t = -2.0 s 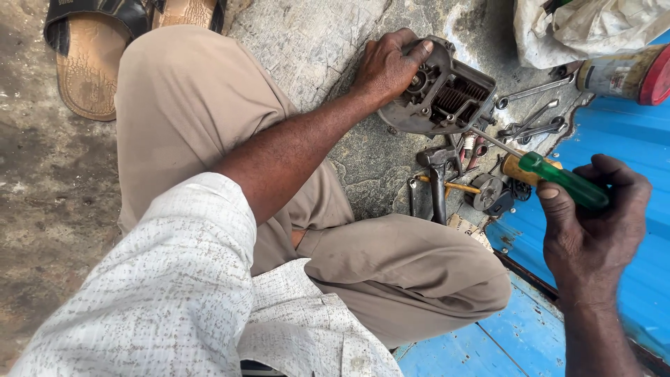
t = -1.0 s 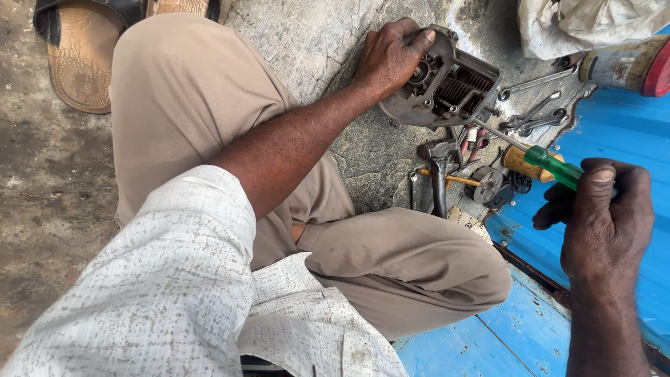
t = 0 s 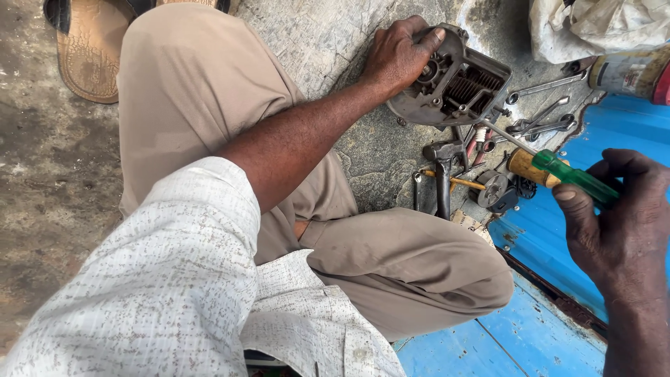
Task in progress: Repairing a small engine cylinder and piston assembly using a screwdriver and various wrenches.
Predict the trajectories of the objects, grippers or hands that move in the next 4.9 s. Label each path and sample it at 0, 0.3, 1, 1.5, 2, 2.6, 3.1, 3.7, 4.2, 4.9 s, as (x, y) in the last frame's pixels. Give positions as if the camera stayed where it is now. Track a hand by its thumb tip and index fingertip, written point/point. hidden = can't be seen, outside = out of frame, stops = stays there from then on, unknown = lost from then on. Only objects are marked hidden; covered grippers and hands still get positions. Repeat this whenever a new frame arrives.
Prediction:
small grey engine cylinder assembly: (451, 83) (448, 83) (447, 81) (445, 91) (440, 93) (445, 89) (441, 81) (441, 80) (443, 79) (437, 77)
green-handled screwdriver: (541, 159) (543, 153) (546, 151) (525, 174) (520, 176) (517, 177) (523, 161) (532, 159) (540, 151) (542, 139)
left hand: (436, 34)/(429, 31) (435, 34)/(428, 32) (436, 33)/(429, 29) (442, 39)/(433, 31) (439, 41)/(432, 35) (440, 36)/(433, 34) (433, 29)/(426, 27) (433, 30)/(427, 25) (431, 30)/(425, 28) (429, 36)/(419, 8)
right hand: (556, 191)/(611, 163) (554, 182)/(571, 180) (585, 176)/(590, 165) (558, 193)/(540, 188) (530, 199)/(520, 161) (565, 194)/(539, 207) (543, 199)/(530, 162) (561, 184)/(557, 170) (575, 171)/(605, 151) (557, 165)/(577, 151)

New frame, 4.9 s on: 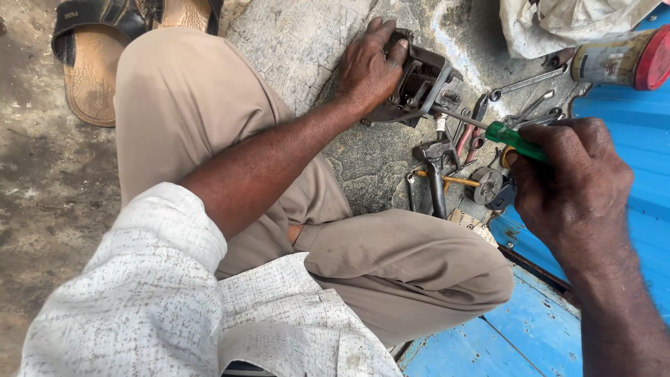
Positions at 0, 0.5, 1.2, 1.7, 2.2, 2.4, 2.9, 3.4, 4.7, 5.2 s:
small grey engine cylinder assembly: (411, 84) (412, 83) (429, 123) (437, 138) (433, 131) (441, 134) (441, 138) (448, 143) (444, 110) (409, 116)
green-handled screwdriver: (495, 131) (495, 100) (504, 138) (563, 220) (527, 201) (587, 231) (556, 217) (562, 208) hidden hidden
left hand: (397, 47)/(386, 24) (410, 121)/(411, 73) (417, 130)/(429, 114) (430, 136)/(445, 113) (419, 127)/(441, 93) (412, 159)/(459, 89) (409, 166)/(462, 108) (410, 160)/(469, 107) (394, 105)/(450, 83) (375, 147)/(401, 122)
right hand: (514, 154)/(526, 139) (522, 119)/(522, 84) (511, 166)/(511, 138) (580, 222)/(598, 216) (533, 213)/(550, 207) (591, 235)/(615, 236) (544, 222)/(570, 220) (546, 203)/(561, 196) (428, 137)/(478, 107) (405, 162)/(456, 108)

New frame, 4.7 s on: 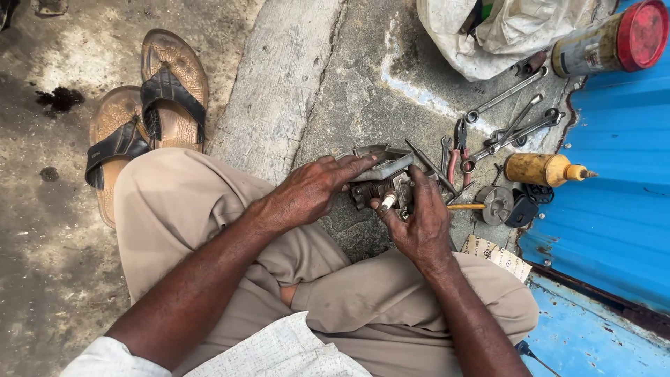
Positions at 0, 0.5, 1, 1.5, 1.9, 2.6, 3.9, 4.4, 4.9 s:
small grey engine cylinder assembly: (381, 178) (354, 190) (347, 206) (362, 186) (364, 188) (366, 189) (348, 179) (355, 189) (355, 186)
green-handled screwdriver: hidden hidden hidden (463, 187) (513, 175) (447, 192) (434, 193) (425, 191) (429, 191)
left hand: (335, 186)/(375, 156) (330, 228)/(346, 200) (342, 191)/(352, 169) (340, 175)/(347, 161) (350, 168)/(361, 155) (361, 164)/(372, 151) (343, 176)/(356, 144) (349, 185)/(361, 154) (350, 182)/(365, 153)
right hand: (376, 204)/(413, 165) (368, 229)/(392, 173) (376, 231)/(389, 187) (460, 194)/(468, 156) (571, 166)/(600, 166) (487, 184)/(481, 184) (459, 189)/(450, 193) (454, 187)/(443, 190) (457, 186)/(447, 186)

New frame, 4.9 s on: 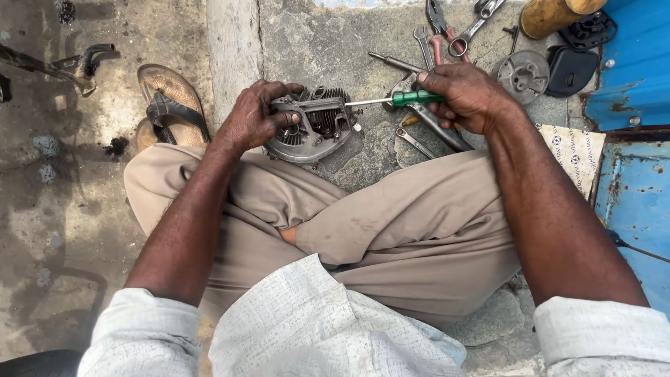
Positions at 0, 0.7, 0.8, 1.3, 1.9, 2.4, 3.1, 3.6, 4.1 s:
green-handled screwdriver: (397, 99) (394, 99) (397, 95) (395, 93) (390, 95) (392, 95) (407, 92) (418, 94) (397, 99)
left hand: (299, 122)/(301, 90) (295, 120)/(296, 102) (296, 121)/(297, 98) (296, 125)/(295, 107) (292, 128)/(307, 88) (290, 125)/(314, 90) (291, 119)/(312, 89) (287, 119)/(306, 84) (288, 117)/(306, 81)
right hand: (420, 79)/(419, 86) (417, 78)/(418, 87) (420, 76)/(421, 89) (417, 81)/(417, 86) (410, 90)/(410, 88) (416, 81)/(415, 83) (440, 74)/(437, 74) (449, 75)/(445, 78) (422, 81)/(420, 83)

